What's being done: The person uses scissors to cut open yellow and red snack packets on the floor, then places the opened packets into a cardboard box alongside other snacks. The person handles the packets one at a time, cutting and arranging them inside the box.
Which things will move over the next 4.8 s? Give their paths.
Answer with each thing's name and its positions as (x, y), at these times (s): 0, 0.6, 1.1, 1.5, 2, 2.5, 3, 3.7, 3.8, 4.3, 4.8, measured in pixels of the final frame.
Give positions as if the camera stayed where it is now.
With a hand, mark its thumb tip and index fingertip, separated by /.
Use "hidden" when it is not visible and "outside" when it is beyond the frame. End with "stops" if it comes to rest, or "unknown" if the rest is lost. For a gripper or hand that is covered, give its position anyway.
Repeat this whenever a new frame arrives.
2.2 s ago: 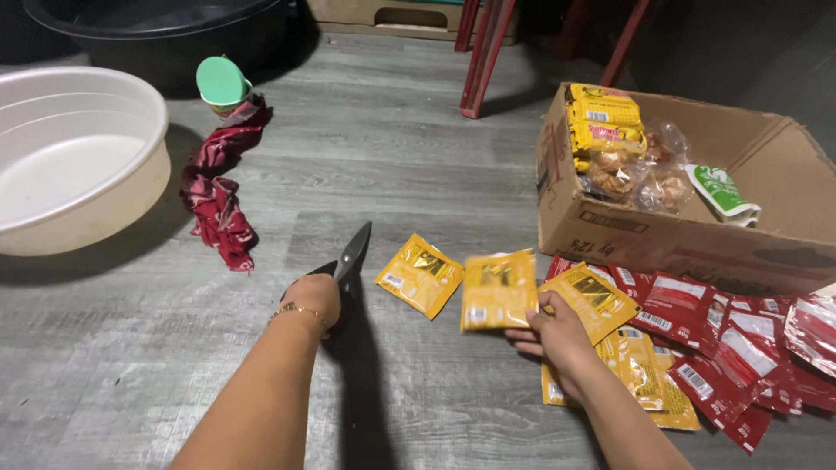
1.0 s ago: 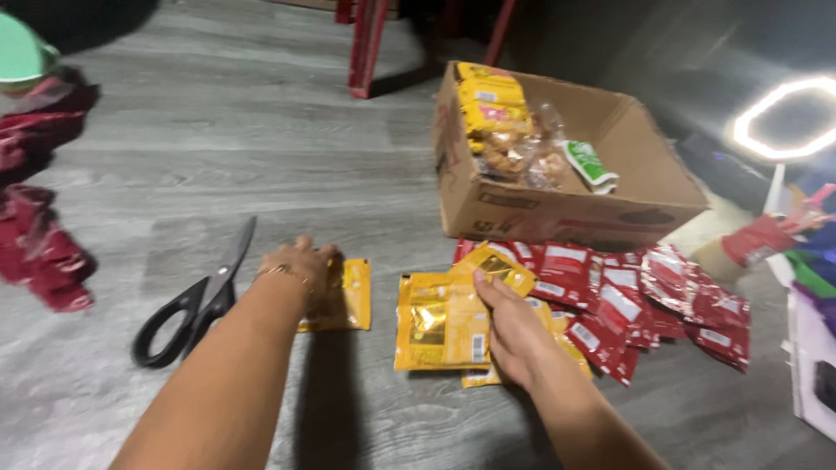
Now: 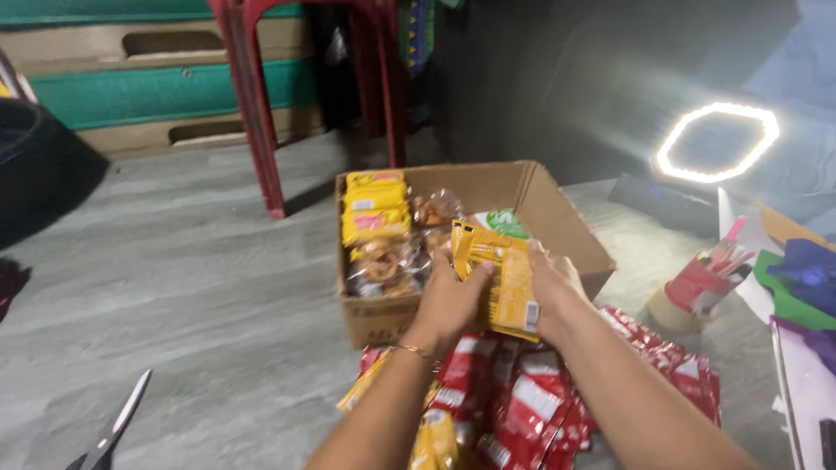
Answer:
yellow Energen packet: (503, 281) (515, 228) (510, 284) (515, 282) (517, 275) (519, 266) (519, 266) (519, 266) (519, 266) hidden hidden
yellow Energen packet: (470, 255) (501, 214) (506, 279) (512, 277) hidden hidden hidden hidden hidden hidden hidden
yellow Energen packet: (366, 381) (366, 381) (366, 381) (366, 381) (366, 381) (405, 418) (360, 426) (383, 386) (417, 342) (530, 247) (524, 285)
left hand: (491, 261)/(467, 253) (511, 216)/(484, 222) (499, 293)/(485, 286) (506, 290)/(492, 281) (477, 267)/(480, 270) (432, 377)/(425, 361) (372, 384)/(386, 364) (373, 378)/(373, 364) (407, 336)/(388, 314) (516, 245)/(484, 239) (497, 296)/(488, 286)
right hand: (535, 239)/(516, 253) (537, 225)/(541, 214) (540, 282)/(538, 275) (540, 284)/(537, 292) (496, 254)/(489, 248) (436, 352)/(433, 349) (447, 383)/(446, 376) (422, 385)/(422, 370) (432, 357)/(426, 349) (536, 240)/(542, 240) (542, 292)/(551, 295)

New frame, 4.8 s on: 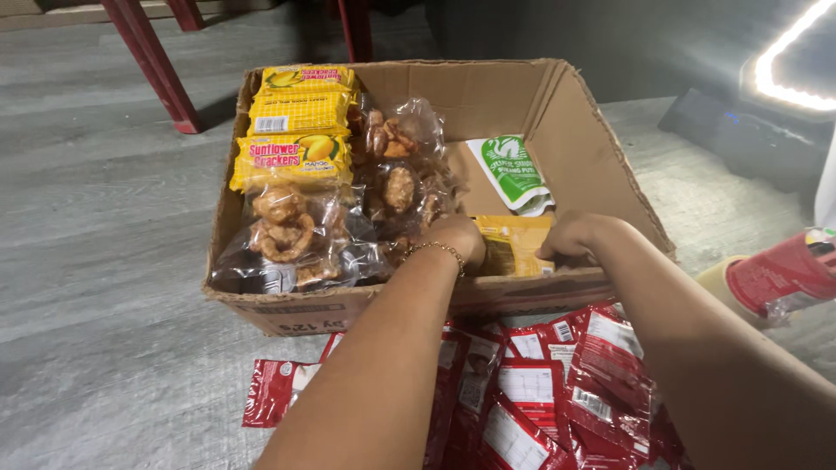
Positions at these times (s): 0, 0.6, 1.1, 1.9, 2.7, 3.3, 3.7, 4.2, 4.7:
yellow Energen packet: (512, 245) (487, 243) (487, 243) hidden hidden hidden hidden hidden hidden
yellow Energen packet: outside outside outside (364, 287) (511, 237) (493, 233) (493, 233) (493, 233) hidden
yellow Energen packet: outside outside outside outside outside outside outside outside (414, 316)
left hand: (473, 260)/(464, 243) (464, 252)/(457, 242) outside/(317, 454) (369, 236)/(362, 204) (477, 237)/(463, 215) (435, 218)/(438, 217) outside/(325, 468) (300, 463)/(301, 436) (353, 282)/(358, 261)
right hand: (535, 253)/(547, 257) (513, 216)/(514, 197) outside (417, 231)/(452, 237) (533, 232)/(533, 199) (498, 218)/(491, 187) outside/(312, 441) outside (438, 293)/(433, 271)

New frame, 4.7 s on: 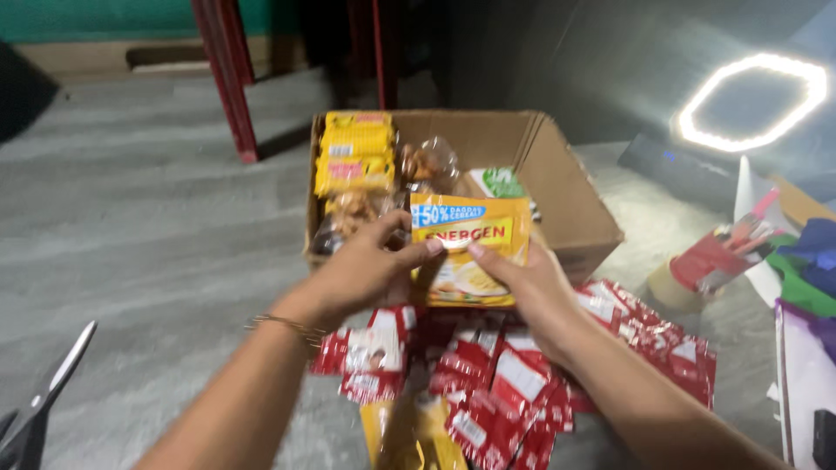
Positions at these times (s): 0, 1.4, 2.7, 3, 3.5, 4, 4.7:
yellow Energen packet: (470, 251) (531, 239) (543, 227) stops
yellow Energen packet: (413, 435) hidden (392, 453) (449, 352) (541, 167) (526, 208) (511, 218)
left hand: (428, 243)/(423, 239) (516, 258)/(516, 251) (393, 392)/(387, 376) (408, 310)/(416, 329) (503, 160)/(478, 141) (502, 230)/(485, 213) (402, 345)/(401, 310)
right hand: (478, 247)/(470, 243) (547, 248)/(548, 217) outside/(400, 435) (472, 336)/(461, 317) (587, 183)/(601, 164) (528, 235)/(521, 226) (499, 329)/(461, 293)

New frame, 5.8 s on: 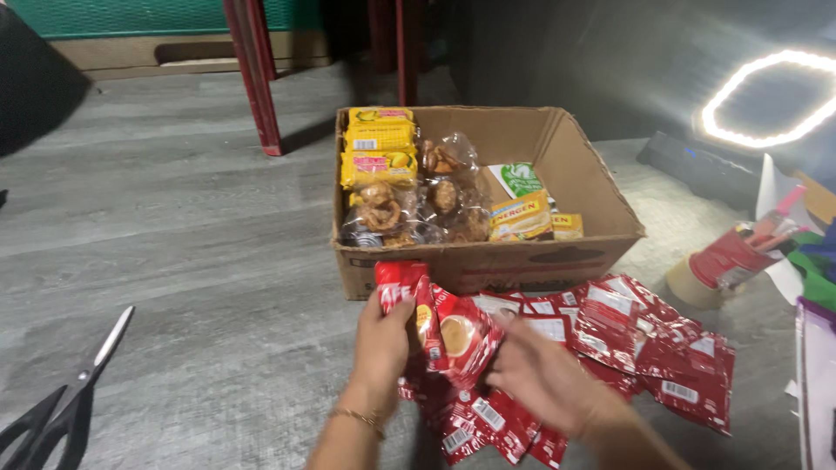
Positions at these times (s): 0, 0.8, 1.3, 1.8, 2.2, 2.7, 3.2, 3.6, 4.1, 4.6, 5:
yellow Energen packet: (520, 218) (520, 218) (520, 218) (520, 218) (520, 218) (520, 218) (532, 222) (539, 224) (547, 226) (544, 229) (549, 235)
stack of red Nescafe packets: (438, 326) (565, 341) (585, 337) (591, 345) (580, 343) (579, 326) (552, 237) (504, 192) (480, 231) (498, 236) (499, 244)
left hand: (411, 300)/(418, 287) (490, 344)/(457, 325) (555, 340)/(538, 324) (456, 335)/(456, 302) (458, 308)/(454, 301) (559, 316)/(534, 303) (551, 215)/(520, 210) (503, 181)/(499, 191) (478, 223)/(444, 227) (497, 248)/(483, 243) (503, 258)/(496, 258)
right hand: (506, 320)/(469, 320) (592, 329)/(581, 319) (612, 339)/(584, 322) (610, 328)/(608, 318) (600, 326)/(593, 318) (588, 300)/(573, 288) (595, 210)/(565, 230) (530, 238)/(529, 215) (566, 253)/(550, 237) (548, 263)/(545, 230) (569, 272)/(547, 243)

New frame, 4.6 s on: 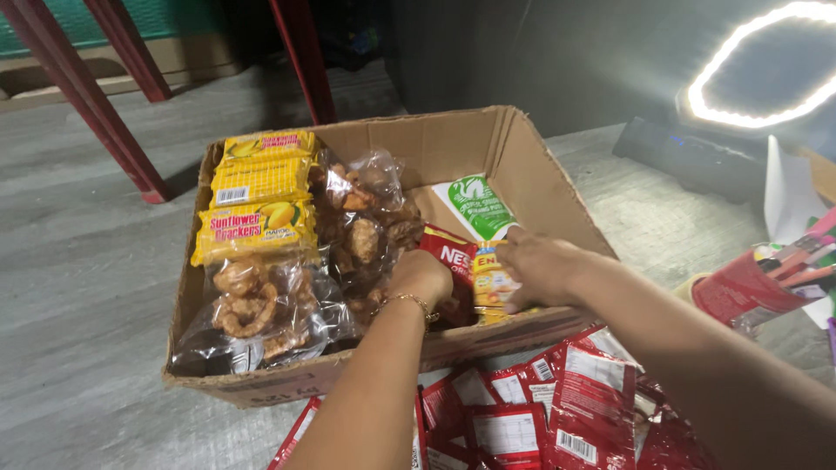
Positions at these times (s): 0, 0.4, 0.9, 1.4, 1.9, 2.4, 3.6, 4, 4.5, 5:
stack of red Nescafe packets: (447, 272) (449, 283) (441, 280) (434, 289) stops
stack of red Nescafe packets: hidden hidden hidden hidden (382, 441) (417, 453) outside outside (477, 458) (501, 452)
left hand: (445, 289)/(430, 281) (454, 303)/(447, 300) (438, 304)/(415, 291) (393, 325)/(389, 309) outside/(284, 467) outside outside outside outside outside
right hand: (508, 314)/(502, 266) (537, 320)/(508, 279) (538, 315)/(520, 284) (469, 300)/(476, 294) outside/(404, 427) (443, 461)/(426, 426) (444, 468)/(437, 438) (463, 448)/(429, 438) (478, 442)/(472, 427) (510, 440)/(504, 407)

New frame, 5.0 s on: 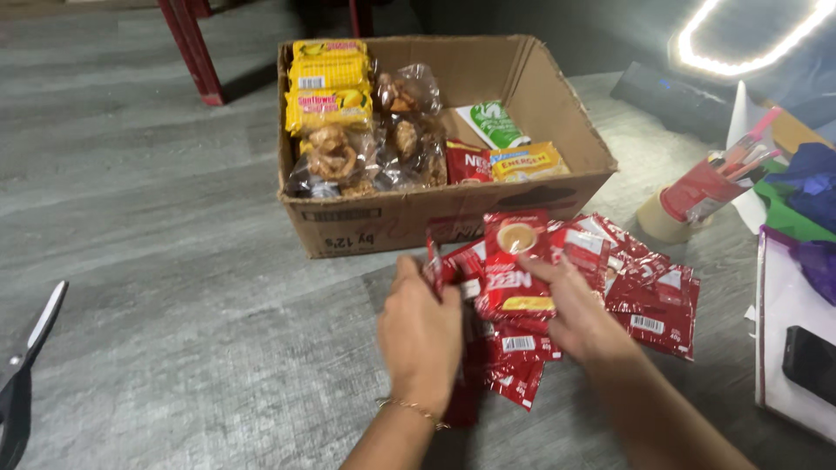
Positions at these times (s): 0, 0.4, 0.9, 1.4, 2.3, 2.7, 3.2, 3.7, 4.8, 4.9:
stack of red Nescafe packets: (519, 266) (504, 256) (488, 241) (499, 231) (462, 120) stops
red Nescafe packet: hidden hidden hidden hidden hidden hidden hidden (443, 362) (450, 335) (498, 319)
left hand: (448, 286)/(426, 283) (507, 273)/(492, 248) (497, 246)/(449, 245) (490, 234)/(460, 242) (458, 127)/(442, 129) (464, 125)/(440, 108) (465, 131)/(460, 118) (468, 226)/(475, 207) (387, 298)/(380, 302) (400, 301)/(395, 307)
right hand: (525, 259)/(520, 246) (546, 246)/(505, 257) (522, 234)/(495, 237) (538, 215)/(526, 216) (483, 123)/(483, 118) (483, 144)/(481, 123) (490, 113)/(488, 100) (501, 236)/(500, 217) (453, 350)/(472, 318) (508, 302)/(499, 293)

